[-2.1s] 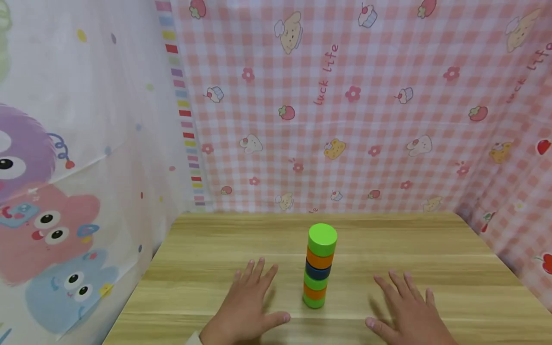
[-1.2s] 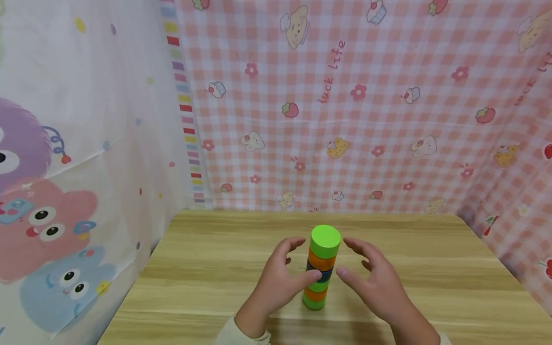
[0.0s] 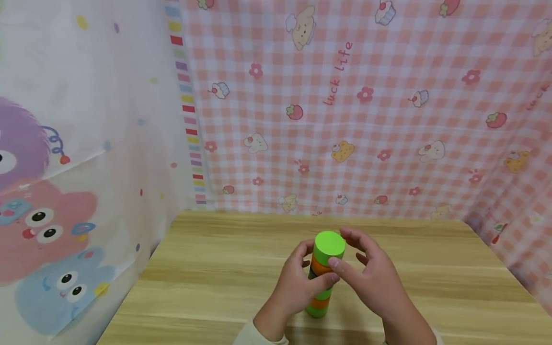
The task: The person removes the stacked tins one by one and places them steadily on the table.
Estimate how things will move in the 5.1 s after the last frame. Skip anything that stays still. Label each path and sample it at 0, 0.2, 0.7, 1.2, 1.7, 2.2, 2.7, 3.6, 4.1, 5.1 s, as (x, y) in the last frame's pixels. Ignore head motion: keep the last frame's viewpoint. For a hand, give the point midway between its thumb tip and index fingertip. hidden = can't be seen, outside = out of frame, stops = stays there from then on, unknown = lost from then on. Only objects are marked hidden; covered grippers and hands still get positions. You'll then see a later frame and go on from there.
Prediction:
green round tin: (329, 247) (329, 247) (331, 248) (335, 245) (343, 241) (346, 239) stops
right hand: (330, 239) (329, 239) (326, 241) (329, 238) (337, 233) (341, 231) stops

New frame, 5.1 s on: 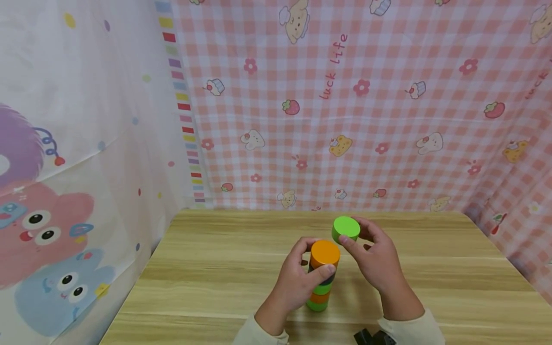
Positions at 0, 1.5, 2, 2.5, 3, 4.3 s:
green round tin: (346, 230) (342, 234) (340, 238) (338, 241) (337, 244) (337, 252)
right hand: (340, 223) (336, 227) (336, 231) (333, 234) (333, 237) (330, 245)

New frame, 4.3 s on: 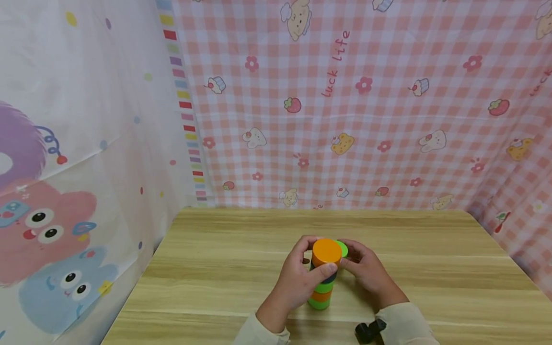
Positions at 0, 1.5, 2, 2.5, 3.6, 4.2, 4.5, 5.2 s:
left hand: (327, 246) (327, 247) (327, 246) (327, 246) (325, 245) (326, 252) (326, 255) (326, 257)
right hand: (332, 244) (328, 252) (329, 250) (338, 236) (341, 227) (330, 237) (323, 241) (318, 246)

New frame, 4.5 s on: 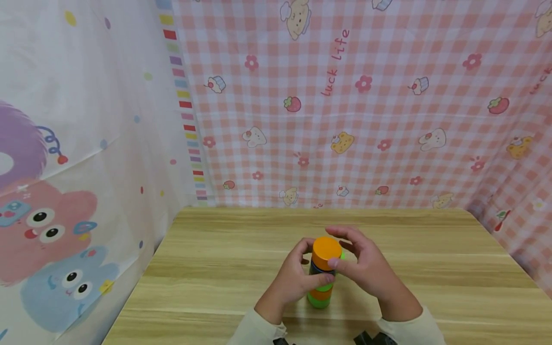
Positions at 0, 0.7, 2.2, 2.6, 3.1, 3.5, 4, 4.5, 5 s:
orange round tin: (326, 252) (326, 252) (341, 243) (349, 239) (357, 237) (363, 237) (364, 242) (364, 244) (365, 248)
right hand: (323, 240) (318, 245) (333, 235) (341, 232) (347, 229) (352, 230) (354, 235) (355, 237) (356, 240)

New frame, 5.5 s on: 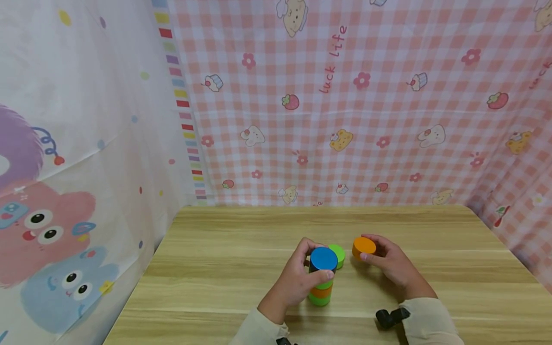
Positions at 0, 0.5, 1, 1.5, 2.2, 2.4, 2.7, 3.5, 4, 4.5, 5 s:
right hand: (355, 241) (355, 243) (353, 247) (353, 248) (357, 238) (362, 227) (363, 220) (354, 217) (346, 224) (328, 242) (320, 253)

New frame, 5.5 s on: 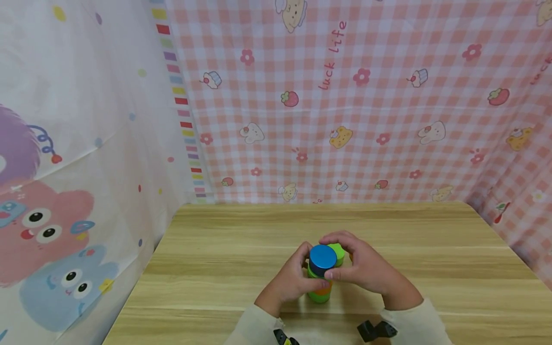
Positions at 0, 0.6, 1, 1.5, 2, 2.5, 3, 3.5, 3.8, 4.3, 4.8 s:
blue round tin: (323, 260) (323, 260) (328, 256) (338, 249) (349, 244) (361, 240) (370, 238) (377, 237) (379, 238) (384, 240) (388, 242)
right hand: (318, 252) (318, 254) (322, 250) (333, 243) (342, 239) (354, 234) (363, 232) (369, 232) (372, 232) (377, 232) (379, 236)

